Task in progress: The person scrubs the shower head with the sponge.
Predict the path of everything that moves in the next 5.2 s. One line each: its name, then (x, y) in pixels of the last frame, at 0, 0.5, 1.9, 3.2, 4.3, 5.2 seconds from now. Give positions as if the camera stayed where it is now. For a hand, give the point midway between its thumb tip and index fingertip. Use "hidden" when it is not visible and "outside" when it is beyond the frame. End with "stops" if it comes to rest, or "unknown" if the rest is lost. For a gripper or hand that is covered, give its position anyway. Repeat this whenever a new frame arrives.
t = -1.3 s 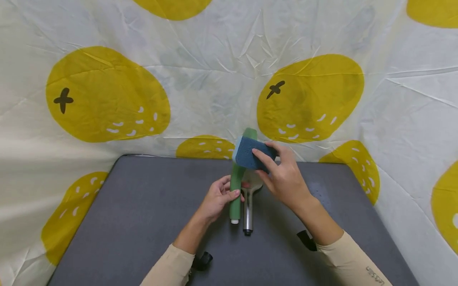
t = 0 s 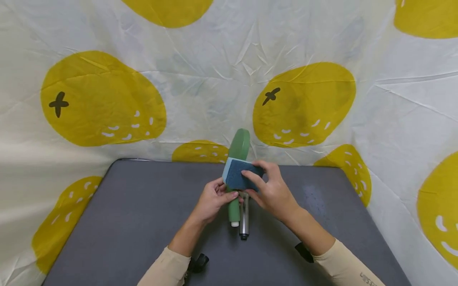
blue sponge: (242, 174) (245, 166) (258, 173) (265, 153) (269, 147) (276, 153)
left hand: (243, 186) (242, 185) (230, 181) (225, 181) (224, 179) (232, 189)
right hand: (250, 182) (254, 173) (269, 181) (274, 163) (280, 155) (285, 159)

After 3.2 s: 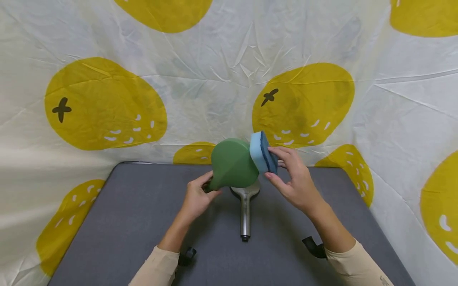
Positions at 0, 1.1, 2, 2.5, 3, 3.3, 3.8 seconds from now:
green shower head: (230, 167) (235, 168) (244, 173) (246, 176) (242, 178) (242, 180) (241, 175)
blue sponge: (263, 153) (268, 148) (275, 153) (277, 151) (271, 149) (261, 156) (246, 173)
left hand: (225, 182) (224, 180) (232, 190) (237, 197) (236, 194) (238, 195) (240, 193)
right hand: (272, 163) (279, 155) (284, 159) (286, 156) (279, 156) (265, 164) (250, 183)

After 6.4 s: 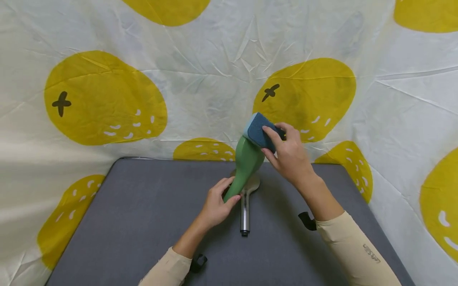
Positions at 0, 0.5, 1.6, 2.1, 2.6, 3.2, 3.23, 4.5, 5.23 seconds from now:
green shower head: (245, 165) (238, 158) (231, 165) (229, 164) (226, 164) (230, 172) (230, 172) (223, 166) (222, 167)
blue sponge: (263, 133) (242, 169) (267, 155) (267, 163) (258, 165) (254, 165) (253, 165) (240, 197) (237, 201)
left hand: (244, 187) (240, 185) (238, 182) (228, 167) (226, 167) (224, 161) (224, 160) (218, 153) (216, 154)
right hand: (267, 141) (249, 177) (275, 164) (275, 170) (267, 172) (260, 172) (259, 172) (248, 202) (247, 206)

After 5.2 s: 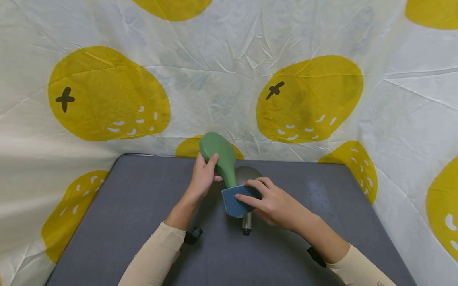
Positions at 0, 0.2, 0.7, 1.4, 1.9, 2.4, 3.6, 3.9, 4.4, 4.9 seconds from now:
green shower head: (225, 165) (223, 163) (226, 160) (228, 158) (220, 153) (223, 157) (223, 154) (221, 153) (216, 159) (212, 162)
blue sponge: (240, 200) (239, 210) (239, 196) (243, 175) (245, 202) (243, 186) (243, 203) (250, 191) (261, 180) (260, 180)
left hand: (219, 152) (217, 150) (216, 148) (218, 148) (210, 144) (213, 147) (209, 144) (206, 139) (202, 141) (218, 151)
right hand: (249, 206) (249, 215) (249, 201) (253, 177) (255, 203) (251, 188) (253, 205) (258, 193) (269, 184) (268, 183)

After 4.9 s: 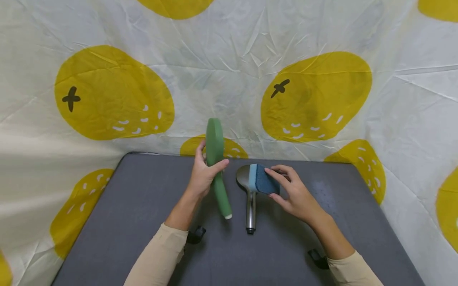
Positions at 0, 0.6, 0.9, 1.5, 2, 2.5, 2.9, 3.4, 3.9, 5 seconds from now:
green shower head: (215, 161) (217, 162) (223, 164) (231, 166) (239, 169) (244, 172) (248, 174) (247, 176) (244, 172) (242, 170)
blue sponge: (263, 180) (262, 181) (259, 181) (257, 164) (252, 155) (244, 160) (245, 153) (256, 134) (245, 156) (242, 151)
left hand: (221, 150) (223, 153) (227, 154) (238, 165) (245, 168) (250, 173) (252, 175) (251, 180) (249, 175) (247, 174)
right hand: (272, 183) (270, 185) (268, 186) (265, 170) (261, 161) (251, 167) (252, 158) (260, 138) (250, 163) (248, 155)

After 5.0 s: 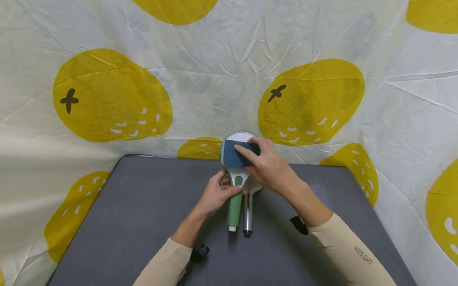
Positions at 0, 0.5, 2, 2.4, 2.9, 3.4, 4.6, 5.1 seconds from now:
blue sponge: (240, 154) (246, 138) (248, 140) (241, 168) (257, 139) (252, 150) (258, 141) (249, 164)
right hand: (245, 158) (249, 144) (252, 146) (246, 174) (260, 144) (256, 156) (262, 147) (253, 172)

